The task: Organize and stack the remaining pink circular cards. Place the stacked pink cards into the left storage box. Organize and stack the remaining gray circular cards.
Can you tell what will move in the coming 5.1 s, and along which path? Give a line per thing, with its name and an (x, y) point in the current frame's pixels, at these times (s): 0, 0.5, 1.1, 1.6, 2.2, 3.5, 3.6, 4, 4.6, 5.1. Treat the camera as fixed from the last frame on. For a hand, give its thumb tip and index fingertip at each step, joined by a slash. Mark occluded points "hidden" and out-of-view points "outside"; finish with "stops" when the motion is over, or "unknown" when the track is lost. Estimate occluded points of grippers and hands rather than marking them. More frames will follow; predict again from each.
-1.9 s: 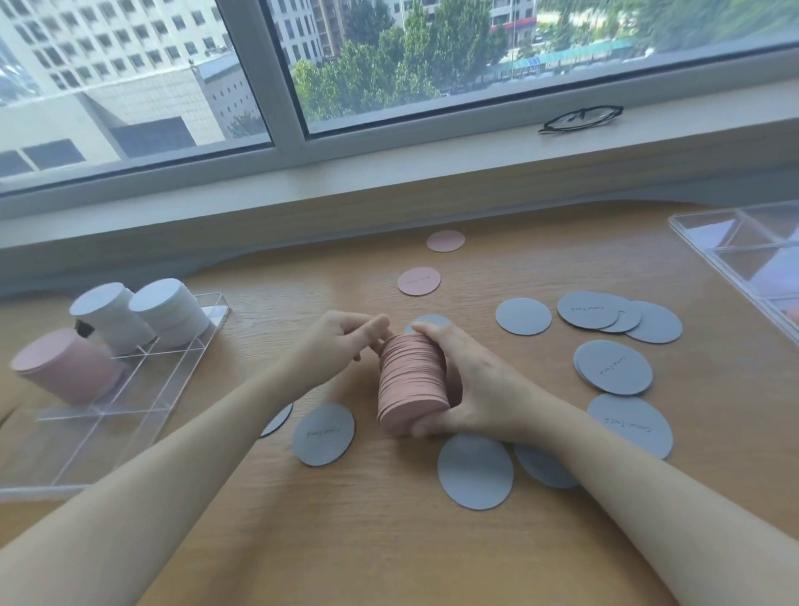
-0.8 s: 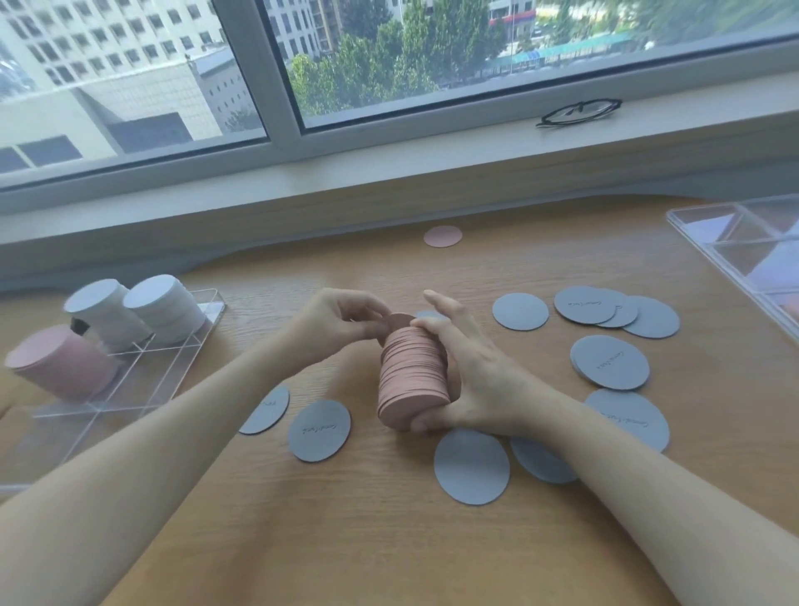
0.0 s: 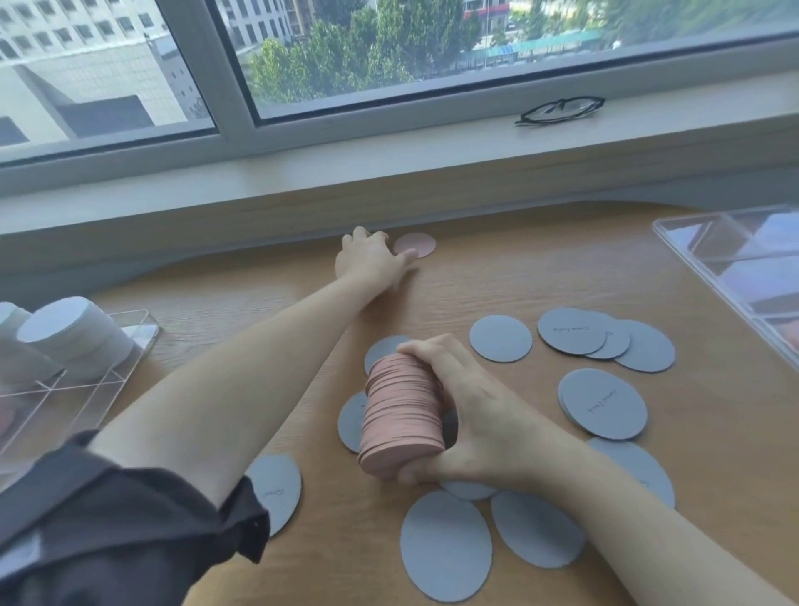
tall stack of pink round cards: (402, 415) (400, 413) (404, 407) (405, 411) (385, 393) (19, 414) stops
pink round card: (416, 245) (413, 265) hidden hidden hidden hidden hidden hidden hidden hidden
gray round card: (273, 494) (273, 494) (273, 494) (273, 494) (273, 494) (273, 494) (273, 494) (273, 494) (205, 495) hidden
gray round card: (262, 497) (262, 497) (262, 497) (262, 497) (262, 497) (262, 497) (262, 497) (262, 497) (282, 477) hidden
left hand: (413, 250)/(387, 244) (397, 274)/(391, 253) (373, 422)/(378, 349) (418, 469)/(372, 345) (383, 461)/(342, 346) outside outside (175, 482)/(166, 437) (231, 474)/(218, 441) (307, 402)/(318, 382)
right hand: (397, 485)/(392, 347) (394, 482)/(391, 347) (396, 477)/(412, 322) (387, 488)/(410, 330) (401, 451)/(393, 340) (11, 368)/(57, 355) (42, 387)/(72, 368) (213, 529)/(209, 444) (281, 457)/(315, 466) (368, 418)/(385, 343)

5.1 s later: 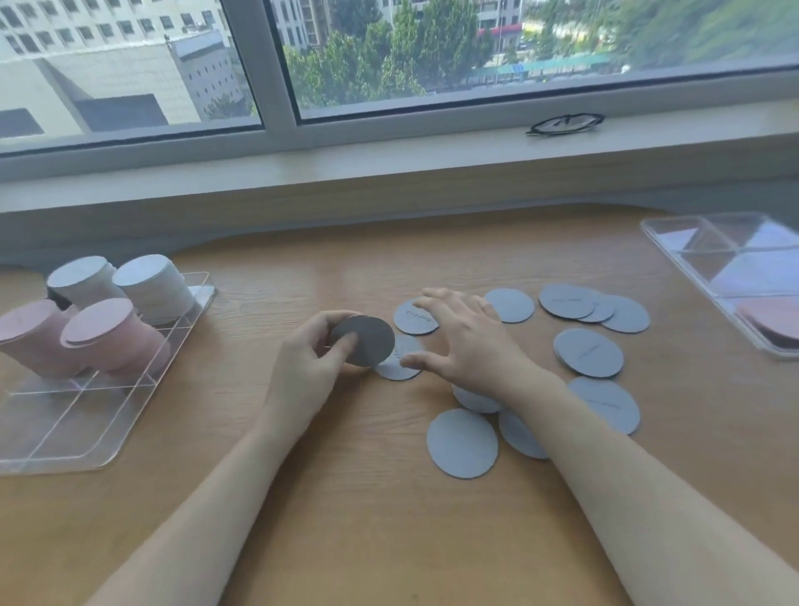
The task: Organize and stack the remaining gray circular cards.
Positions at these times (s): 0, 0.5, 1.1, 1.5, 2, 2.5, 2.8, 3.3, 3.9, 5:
stack of gray round cards: (363, 340) (347, 337) (376, 344) (361, 336) (366, 334) (379, 345) (370, 339) (367, 337) (382, 349) (382, 353)
gray round card: (398, 359) (398, 359) (384, 342) hidden hidden hidden hidden hidden hidden hidden
gray round card: (415, 317) (415, 317) (415, 317) (415, 317) (411, 334) hidden hidden hidden hidden hidden
gray round card: (509, 305) (509, 305) (509, 305) (509, 305) (509, 305) (509, 305) (509, 305) (446, 310) hidden hidden
gray round card: (476, 397) (476, 397) (476, 397) (476, 397) (476, 397) (476, 397) (476, 397) (476, 397) (476, 397) (424, 343)
left hand: (353, 337)/(363, 321) (339, 334)/(347, 317) (376, 359)/(384, 336) (345, 341)/(356, 311) (345, 342)/(357, 311) (370, 356)/(380, 330) (361, 350)/(367, 323) (359, 349)/(362, 322) (374, 360)/(384, 334) (379, 359)/(377, 321)
right hand: (400, 353)/(413, 301) (389, 379)/(396, 338) (396, 327)/(405, 336) (411, 351)/(414, 320) (421, 314)/(423, 330) (413, 323)/(419, 317) (475, 318)/(499, 290) (453, 302)/(453, 312) (414, 346)/(418, 336) (424, 340)/(421, 333)

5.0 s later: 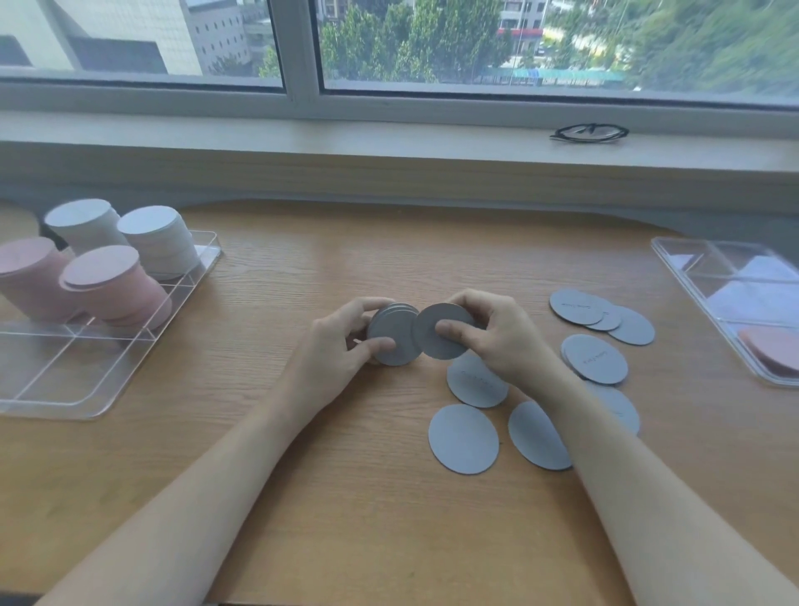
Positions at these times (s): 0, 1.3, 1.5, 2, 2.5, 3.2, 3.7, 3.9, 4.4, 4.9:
stack of gray round cards: (395, 335) (406, 334) (411, 339) (396, 327) (409, 340) (426, 353) (448, 377) (454, 380) (443, 364) (439, 359)
gray round card: (477, 380) (428, 341) (419, 344) hidden hidden hidden hidden hidden hidden hidden
gray round card: (463, 439) (463, 439) (463, 439) (460, 428) (432, 345) hidden hidden hidden hidden hidden
gray round card: (539, 436) (539, 436) (539, 436) (539, 436) (539, 436) (574, 465) (516, 439) (497, 436) hidden hidden
gray round card: (594, 359) (594, 359) (594, 359) (594, 359) (594, 359) (594, 359) (594, 359) (594, 359) (581, 352) (569, 340)
left hand: (391, 341)/(394, 303) (397, 351)/(405, 302) (400, 356)/(408, 307) (386, 340)/(390, 301) (400, 355)/(408, 308) (411, 365)/(422, 325) (435, 398)/(450, 350) (439, 396)/(452, 353) (424, 379)/(431, 338) (422, 374)/(427, 334)
right hand: (438, 328)/(436, 320) (423, 345)/(457, 330) (413, 348)/(449, 330) (452, 444)/(435, 396) (430, 350)/(467, 334) (533, 445)/(524, 409) (472, 384)/(517, 377) (458, 367)/(500, 365) (557, 357)/(599, 336) (549, 329)/(569, 328)

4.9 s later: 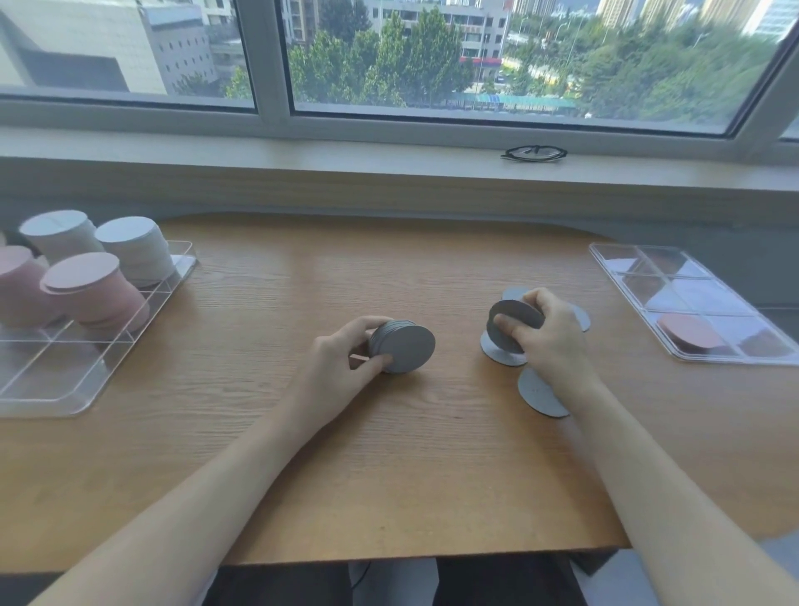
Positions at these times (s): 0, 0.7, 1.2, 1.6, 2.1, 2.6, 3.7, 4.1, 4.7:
gray round card: (513, 325) (420, 347) hidden hidden hidden hidden hidden hidden hidden
gray round card: (501, 351) (501, 351) (501, 351) (501, 351) (496, 342) (437, 355) hidden hidden hidden
gray round card: (542, 392) (542, 392) (542, 392) (537, 390) (497, 352) (440, 358) hidden hidden hidden
gray round card: (550, 309) (550, 309) (550, 309) (550, 309) (550, 309) (550, 309) (525, 307) (515, 306) hidden
right hand: (498, 317)/(514, 316) (404, 359)/(419, 308) (451, 364)/(463, 319) (519, 382)/(548, 372) (474, 352)/(503, 324) (426, 349)/(436, 324) (522, 301)/(571, 293) (513, 315)/(523, 287) (407, 371)/(430, 316)

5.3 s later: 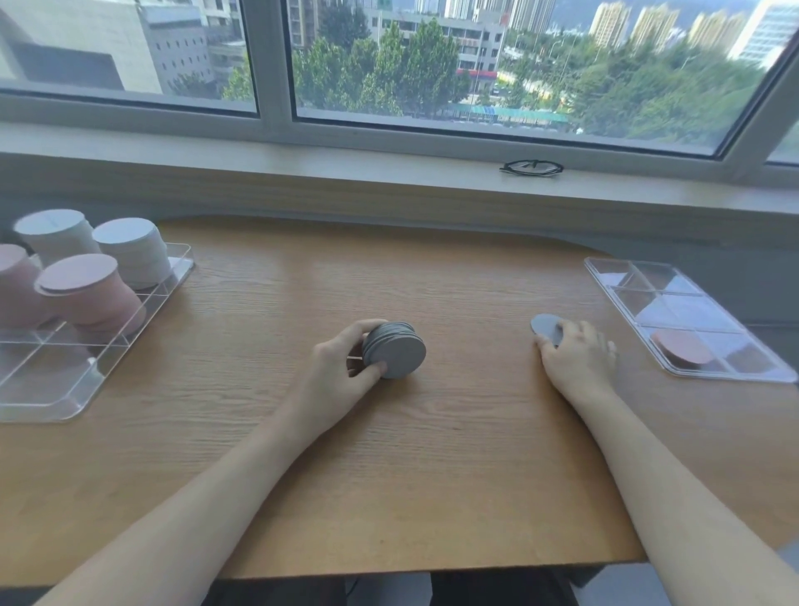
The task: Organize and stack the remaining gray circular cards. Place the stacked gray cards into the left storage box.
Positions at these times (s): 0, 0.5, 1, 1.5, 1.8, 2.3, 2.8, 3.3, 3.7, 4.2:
stack of gray round cards: (395, 350) (392, 347) (398, 350) (398, 348) (398, 346) (215, 333) outside outside outside hidden
gray round card: (547, 329) (513, 342) (414, 359) hidden hidden hidden hidden hidden hidden hidden
left hand: (383, 365)/(389, 328) (381, 363)/(385, 325) (387, 368)/(387, 327) (382, 360)/(375, 301) (385, 359)/(379, 305) (208, 345)/(184, 275) outside outside (224, 376)/(228, 357) (593, 342)/(600, 332)
right hand: (543, 333)/(563, 324) (509, 353)/(514, 340) (437, 336)/(436, 346) (411, 347)/(413, 312) (398, 356)/(412, 309) (230, 384)/(209, 307) outside outside (259, 365)/(262, 346) (689, 327)/(682, 316)

